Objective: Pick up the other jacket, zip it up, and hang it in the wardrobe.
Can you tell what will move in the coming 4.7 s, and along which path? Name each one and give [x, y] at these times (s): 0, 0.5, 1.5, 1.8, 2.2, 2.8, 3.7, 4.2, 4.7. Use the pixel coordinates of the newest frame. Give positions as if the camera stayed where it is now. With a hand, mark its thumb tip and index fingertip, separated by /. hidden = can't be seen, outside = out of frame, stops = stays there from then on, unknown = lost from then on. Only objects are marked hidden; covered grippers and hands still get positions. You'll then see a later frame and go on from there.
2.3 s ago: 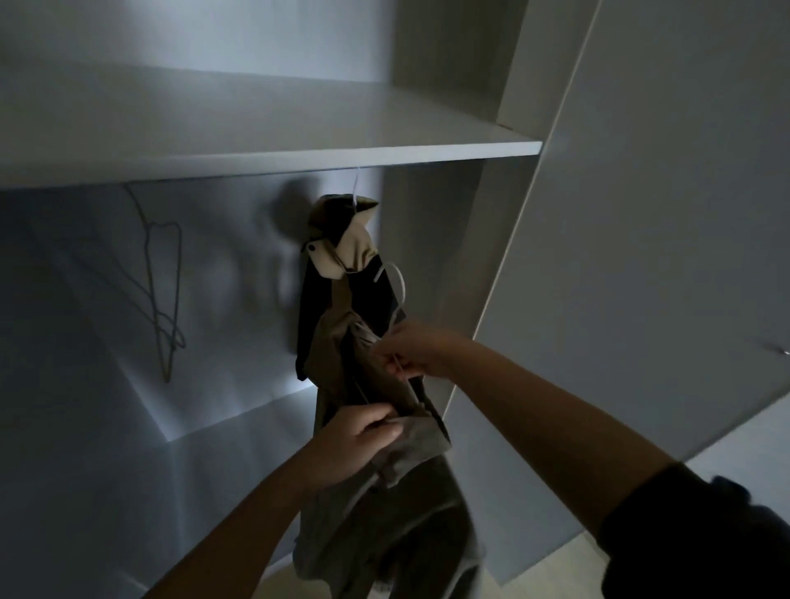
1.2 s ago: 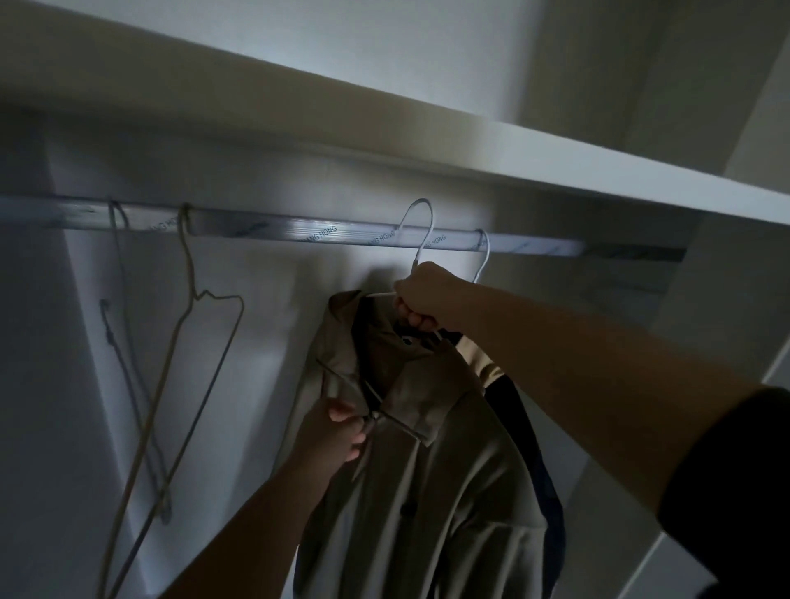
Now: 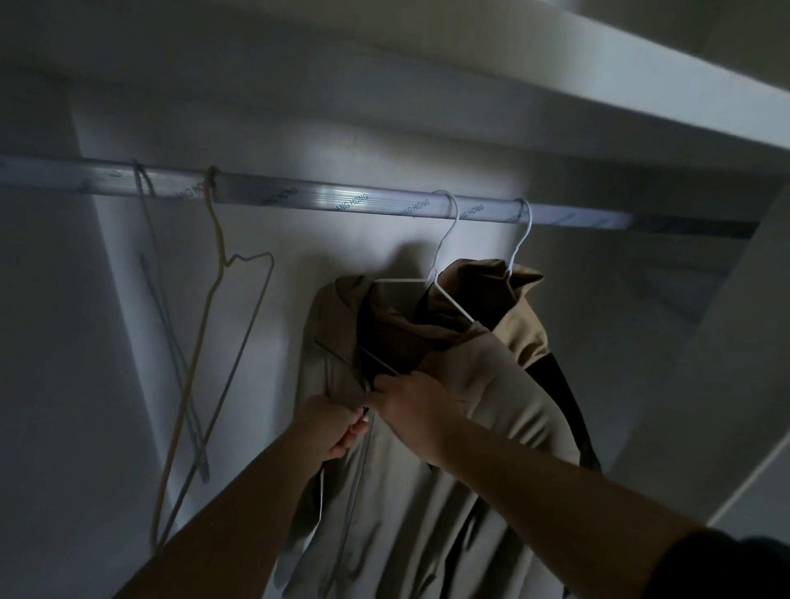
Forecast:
beige zip jacket: [426, 475] [414, 472] [452, 432] [455, 420] [443, 412] [447, 414] [470, 420] [456, 422] [459, 417]
left hand: [360, 412]/[365, 425] [367, 429]/[361, 425] [373, 324]/[373, 328] [408, 307]/[385, 295] [386, 308]/[372, 310] [354, 289]/[352, 287] [395, 287]/[387, 300] [362, 331]/[369, 331] [351, 276]/[365, 273]
right hand: [381, 406]/[362, 397] [369, 398]/[374, 400] [443, 330]/[438, 295] [456, 325]/[447, 315] [448, 347]/[442, 338] [452, 334]/[477, 341] [458, 333]/[464, 339] [477, 332]/[453, 321] [477, 363]/[475, 359]

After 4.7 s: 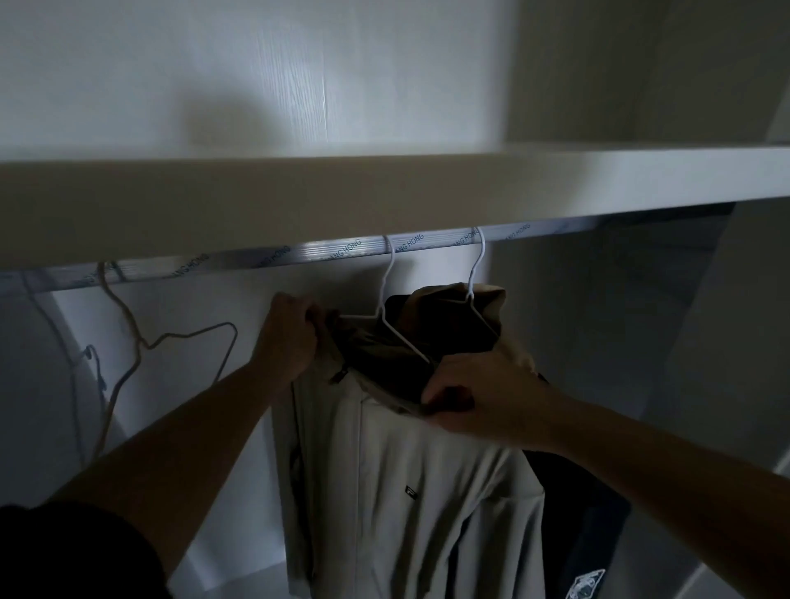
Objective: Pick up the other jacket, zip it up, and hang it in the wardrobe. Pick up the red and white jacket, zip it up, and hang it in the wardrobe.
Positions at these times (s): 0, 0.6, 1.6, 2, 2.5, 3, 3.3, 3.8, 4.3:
beige zip jacket: [407, 482] [403, 478] [448, 472] [480, 562] hidden hidden hidden hidden hidden
white wire hanger: [381, 317] [380, 314] [402, 296] [416, 326] hidden hidden hidden hidden hidden
left hand: [301, 322]/[318, 315] [351, 312]/[348, 301] [406, 313]/[409, 314] [429, 362]/[407, 327] unknown
right hand: [426, 414]/[426, 409] [481, 363]/[465, 347] [521, 368]/[514, 363] [585, 464]/[582, 403] unknown

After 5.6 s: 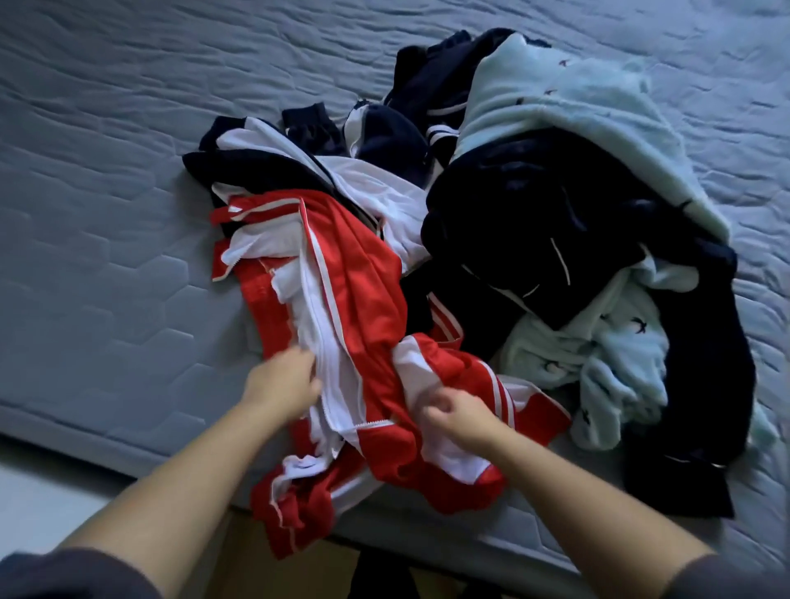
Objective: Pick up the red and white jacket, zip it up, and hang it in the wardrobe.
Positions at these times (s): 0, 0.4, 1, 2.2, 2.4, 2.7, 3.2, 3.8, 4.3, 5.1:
red and white track jacket: [364, 364] [363, 366] [466, 411] hidden hidden hidden hidden [731, 392] [731, 392] [667, 377]
left hand: [316, 377]/[310, 369] [366, 387]/[390, 374] [722, 271]/[688, 299] unknown
right hand: [426, 414]/[422, 412] [382, 463]/[380, 456] [644, 447]/[651, 340] unknown

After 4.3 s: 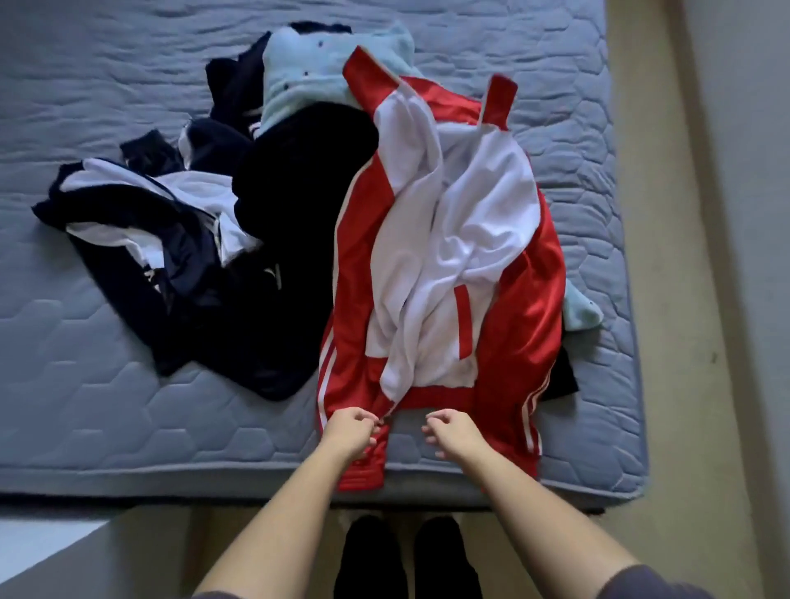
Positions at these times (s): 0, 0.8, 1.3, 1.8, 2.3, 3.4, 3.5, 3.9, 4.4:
red and white track jacket: [442, 266] [437, 284] [440, 282] [443, 295] [445, 286] [442, 290] stops
left hand: [364, 423]/[378, 422] [392, 420]/[389, 425] [403, 391]/[400, 390] [413, 388]/[417, 382] [399, 393]/[399, 390] [415, 378]/[414, 371] [412, 382]/[409, 382] [408, 380]/[410, 380] [413, 382]/[408, 374]
right hand: [430, 422]/[422, 424] [450, 399]/[446, 401] [459, 408]/[449, 415] [417, 437]/[412, 435] [485, 378]/[485, 371] [446, 388]/[441, 386] [444, 391]/[436, 388] [431, 393]/[428, 401] [420, 396]/[419, 381]

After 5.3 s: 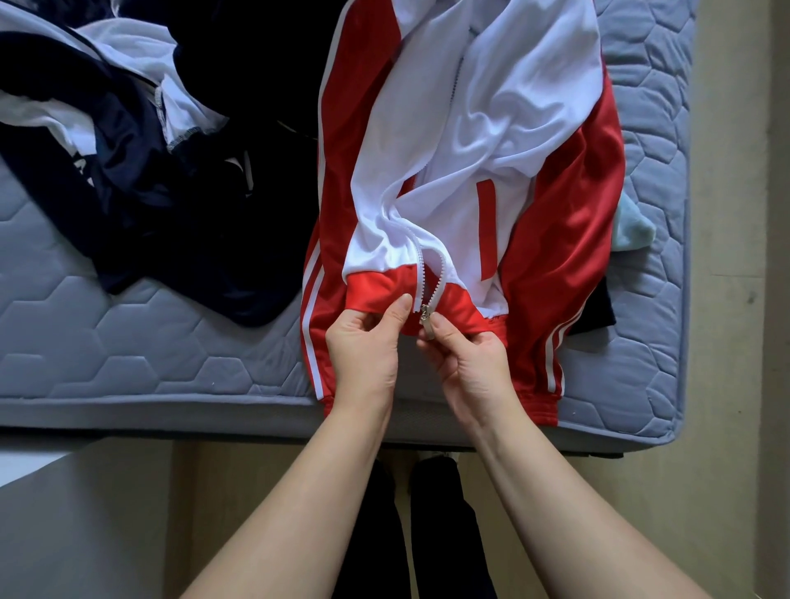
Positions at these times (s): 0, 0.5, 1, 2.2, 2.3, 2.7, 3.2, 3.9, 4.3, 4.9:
red and white track jacket: [463, 167] [463, 171] [463, 169] [455, 170] [458, 169] [460, 162] [460, 139] [471, 140] [473, 166] [491, 177]
left hand: [406, 296]/[404, 292] [412, 299]/[408, 295] [423, 313]/[424, 316] [403, 336]/[393, 347] [395, 346]/[384, 357] [366, 348]/[352, 359] [378, 305]/[380, 312] [436, 207]/[431, 218] [385, 249]/[386, 251] outside
right hand: [427, 318]/[427, 310] [426, 318]/[424, 313] [439, 312]/[433, 312] [441, 317]/[433, 345] [452, 289]/[463, 321] [458, 254]/[476, 278] [446, 233]/[468, 264] [522, 60]/[523, 96] [552, 64]/[571, 96] [544, 107]/[553, 136]

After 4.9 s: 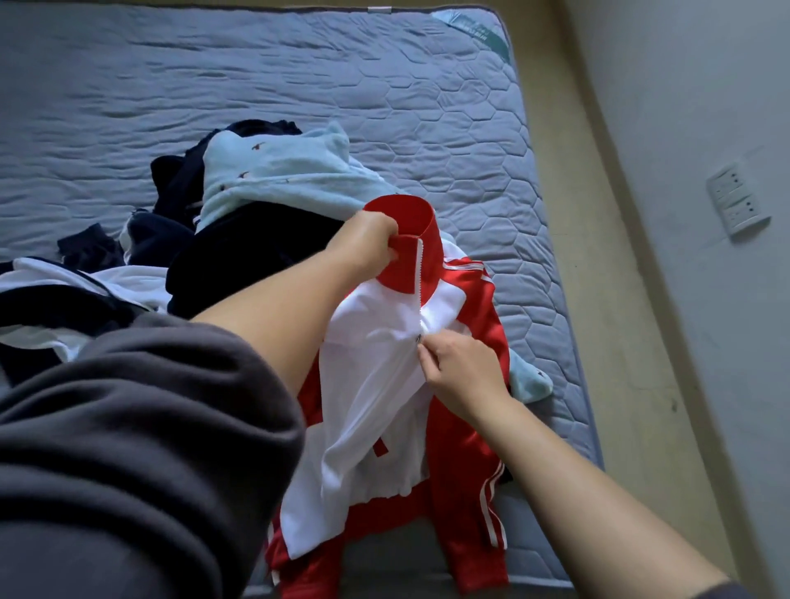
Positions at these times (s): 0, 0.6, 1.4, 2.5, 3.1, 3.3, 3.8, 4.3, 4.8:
red and white track jacket: [395, 389] [375, 423] outside hidden hidden hidden hidden hidden hidden
left hand: [389, 250]/[389, 242] [310, 312]/[286, 329] outside unknown
right hand: [421, 344]/[431, 361] [412, 314]/[431, 314] [405, 311]/[376, 302] unknown

